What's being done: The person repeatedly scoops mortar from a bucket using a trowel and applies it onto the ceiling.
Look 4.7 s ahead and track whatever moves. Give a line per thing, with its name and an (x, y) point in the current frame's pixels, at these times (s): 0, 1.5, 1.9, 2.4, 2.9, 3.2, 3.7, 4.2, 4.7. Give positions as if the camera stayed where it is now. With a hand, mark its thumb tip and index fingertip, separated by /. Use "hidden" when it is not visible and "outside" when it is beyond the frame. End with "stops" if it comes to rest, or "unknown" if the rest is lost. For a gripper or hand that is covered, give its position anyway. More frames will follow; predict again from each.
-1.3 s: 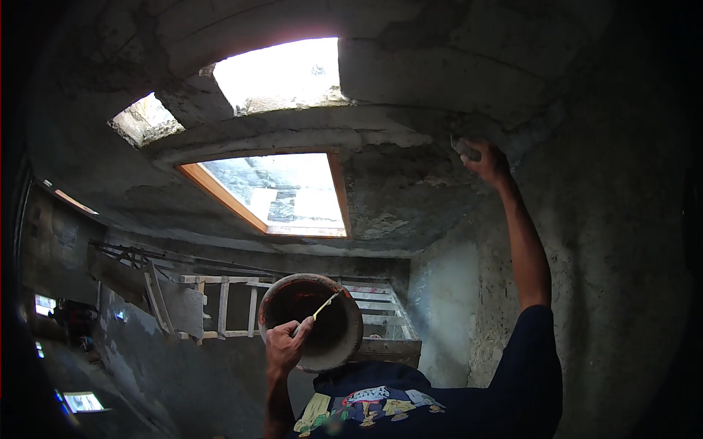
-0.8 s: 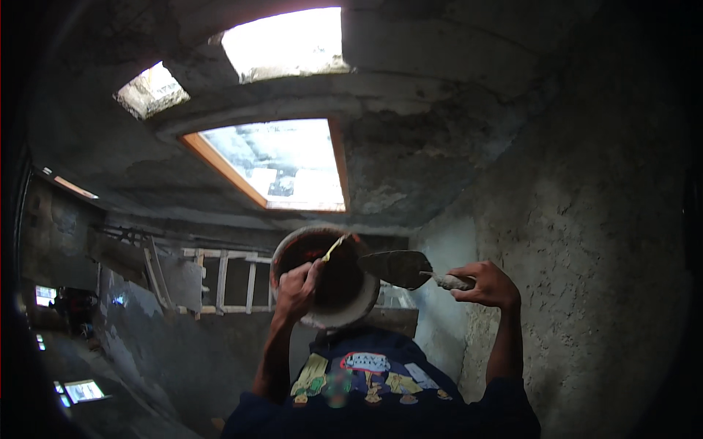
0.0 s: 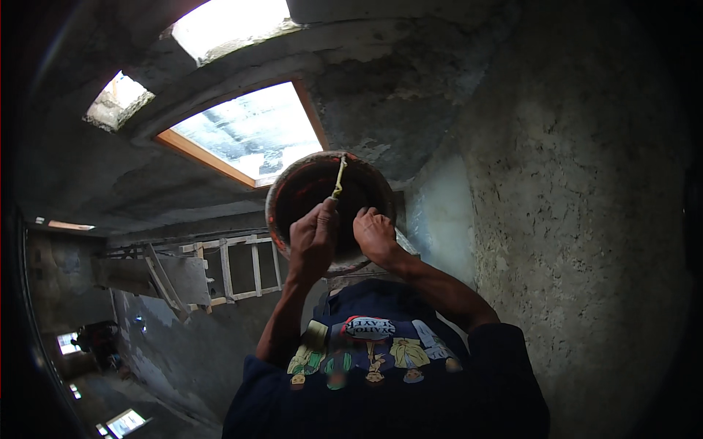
mortar-stained bucket with yellow handle: (331, 213) (330, 216) (336, 207) (315, 210) (287, 224) (291, 232) (301, 226) (301, 228) (307, 227)
metal masonry trowel: hidden (344, 247) (372, 228) (425, 234) (408, 94) (394, 110) (409, 74) (430, 68) (419, 74)
left hand: (327, 201)/(336, 227) (318, 180)/(319, 206) (318, 177)/(320, 203) (308, 197)/(302, 225) (288, 223)/(279, 251) (280, 231)/(273, 258) (292, 231)/(283, 258) (295, 229)/(287, 255) (298, 228)/(292, 255)
right hand: (365, 223)/(369, 215) (379, 254)/(372, 236) (419, 241)/(416, 222) (464, 233)/(460, 224) (426, 101)/(435, 101) (415, 125)/(414, 115) (431, 88)/(426, 73) (447, 86)/(445, 69) (436, 95)/(431, 81)

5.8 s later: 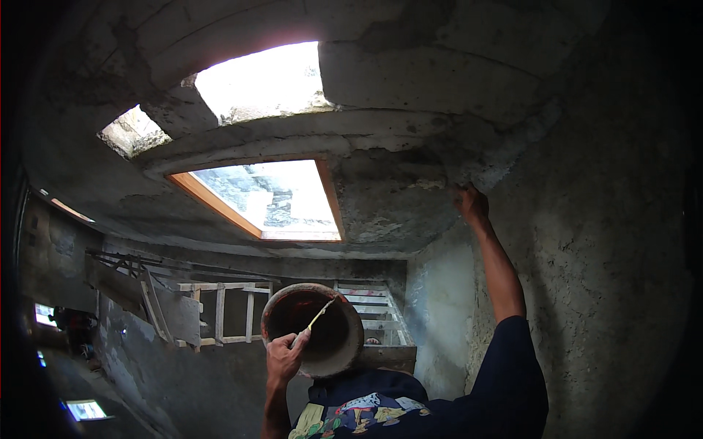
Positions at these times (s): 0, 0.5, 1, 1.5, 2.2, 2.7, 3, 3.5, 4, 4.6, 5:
mortar-stained bucket with yellow handle: (312, 330) (311, 333) (319, 328) (332, 342) (350, 345) (344, 334) (343, 340) (337, 330) (343, 332) stops
metal masonry trowel: (454, 183) (479, 209) (391, 327) (372, 323) (346, 316) (355, 334) (349, 306) (355, 313) (332, 312) (345, 316) (352, 319)
left hand: (307, 331)/(298, 351) (308, 329)/(298, 347) (308, 314)/(309, 330) (323, 323)/(323, 342) (339, 317)/(337, 341) (314, 295)/(311, 324) (334, 307)/(325, 335) (318, 303)/(314, 328) (333, 303)/(325, 332) (337, 306)/(332, 335) (321, 299)/(318, 328)
right hand: (457, 201)/(457, 184) (480, 228)/(488, 211) (431, 356)/(432, 334) (361, 324)/(364, 320) (348, 338)/(354, 327) (368, 357)/(372, 347) (361, 324)/(363, 319) (374, 322)/(375, 321) (334, 338)/(340, 326) (371, 306)/(373, 301) (372, 324)/(375, 327)

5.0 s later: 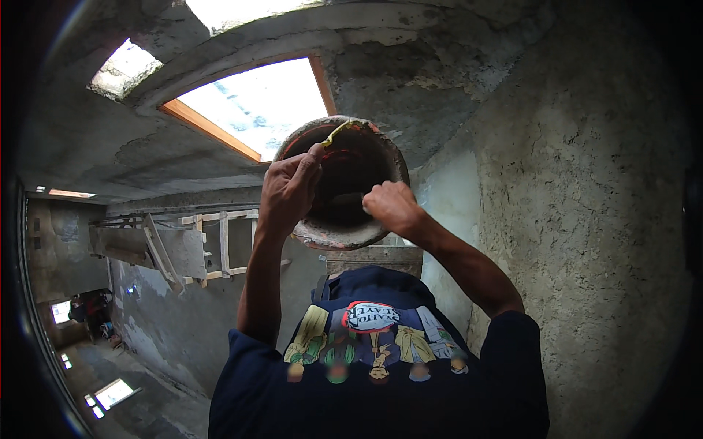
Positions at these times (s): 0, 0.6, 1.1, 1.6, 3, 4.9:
mortar-stained bucket with yellow handle: (342, 182) (342, 186) (342, 183) (342, 184) (346, 196) (301, 200)
metal masonry trowel: (354, 202) (358, 202) (355, 199) (364, 193) (367, 222) (439, 92)
left hand: (315, 146)/(313, 182) (321, 150)/(315, 184) (328, 153)/(322, 190) (332, 152)/(328, 187) (359, 173)/(345, 202) (285, 195)/(277, 223)
right hand: (375, 206)/(379, 210) (378, 205)/(382, 204) (385, 211)/(372, 197) (380, 198)/(381, 202) (382, 232)/(387, 229) (457, 112)/(456, 97)

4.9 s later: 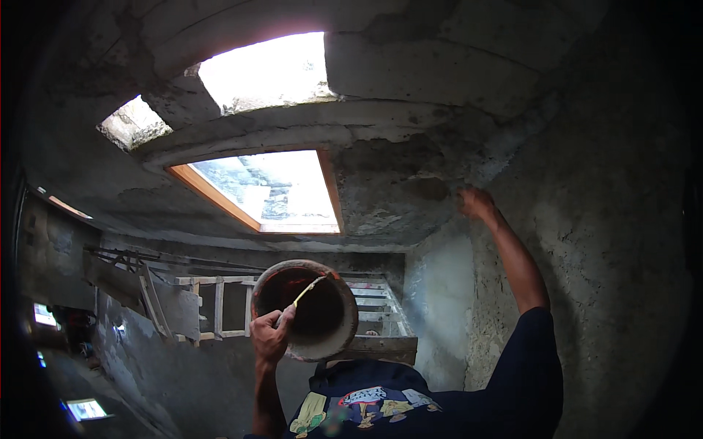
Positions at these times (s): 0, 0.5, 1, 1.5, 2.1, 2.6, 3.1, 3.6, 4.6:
mortar-stained bucket with yellow handle: (305, 311) (332, 305) (338, 309) (345, 328) (358, 339) (345, 329) (336, 321) (316, 318) (328, 322)
metal masonry trowel: (439, 190) (443, 180) (399, 306) (386, 326) (373, 345) (356, 338) (415, 328) (438, 261) (420, 313)
left hand: (290, 306)/(282, 329) (331, 303)/(321, 319) (337, 302)/(332, 322) (348, 317)/(340, 335) (364, 327)/(353, 345) (338, 308)/(336, 330) (333, 307)/(324, 324) (319, 315)/(308, 334) (326, 310)/(321, 329)
right hand: (456, 211)/(456, 194) (462, 202)/(466, 186) (445, 330)/(441, 309) (381, 326)/(386, 325) (379, 358)/(383, 345) (390, 349)/(384, 330) (455, 336)/(451, 323) (470, 252)/(471, 252) (470, 337)/(464, 316)

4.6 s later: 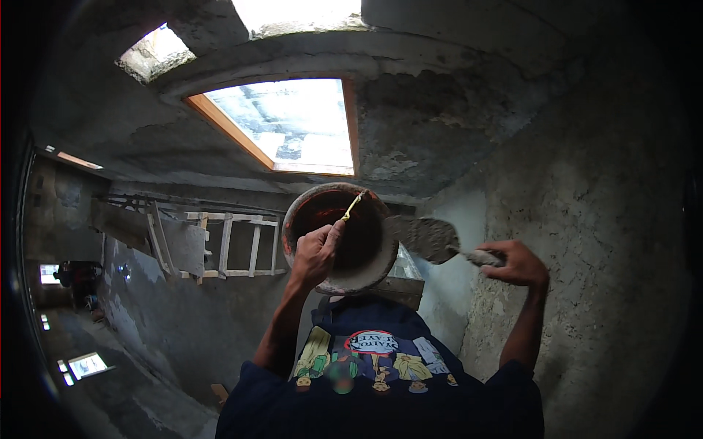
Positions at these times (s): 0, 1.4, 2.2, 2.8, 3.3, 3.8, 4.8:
mortar-stained bucket with yellow handle: (341, 237) (358, 240) (361, 239) (358, 239) (359, 243) (364, 244) (343, 223)
metal masonry trowel: (435, 241) (359, 237) (372, 245) (379, 245) (384, 255) (375, 262) (375, 238)
left hand: (340, 223)/(332, 246) (355, 219)/(343, 243) (352, 213)/(343, 238) (359, 216)/(347, 240) (372, 224)/(357, 243) (374, 232)/(357, 253) (319, 196)/(321, 223)
right hand: (485, 273)/(480, 251) (372, 254)/(371, 250) (387, 254)/(389, 253) (394, 249)/(395, 251) (392, 260)/(392, 254) (384, 272)/(382, 258) (418, 260)/(415, 237)

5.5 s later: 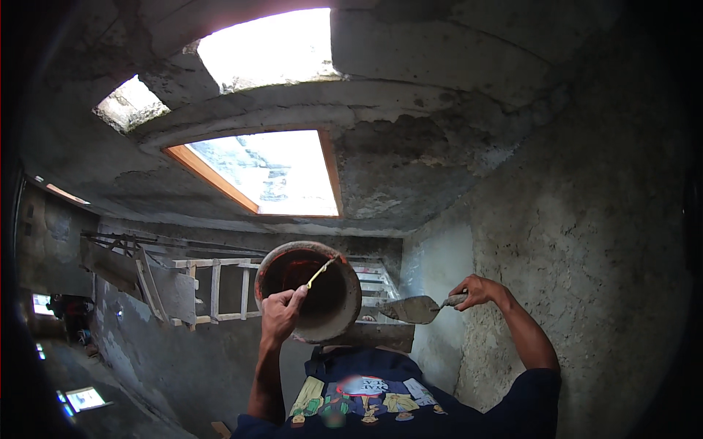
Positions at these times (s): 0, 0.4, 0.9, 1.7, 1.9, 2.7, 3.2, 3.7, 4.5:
mortar-stained bucket with yellow handle: (309, 292) (300, 300) (312, 303) (312, 297) (315, 299) (315, 302) (318, 301) (331, 302) (349, 329)
metal masonry trowel: (421, 308) (428, 163) (433, 158) (438, 120) (442, 116) (444, 128) (460, 140) (431, 298) hidden
left hand: (303, 286)/(293, 309) (300, 300)/(289, 321) (307, 300)/(297, 321) (312, 297)/(302, 318) (315, 298)/(305, 317) (318, 300)/(309, 319) (321, 297)/(312, 316) (328, 292)/(324, 307) (349, 307)/(345, 321)
right hand: (458, 307)/(451, 293) (444, 171)/(452, 168) (441, 177)/(438, 162) (453, 135)/(447, 118) (458, 131)/(452, 114) (462, 140)/(458, 127) (471, 165)/(476, 145) (474, 330)/(471, 308) (369, 312)/(375, 315)

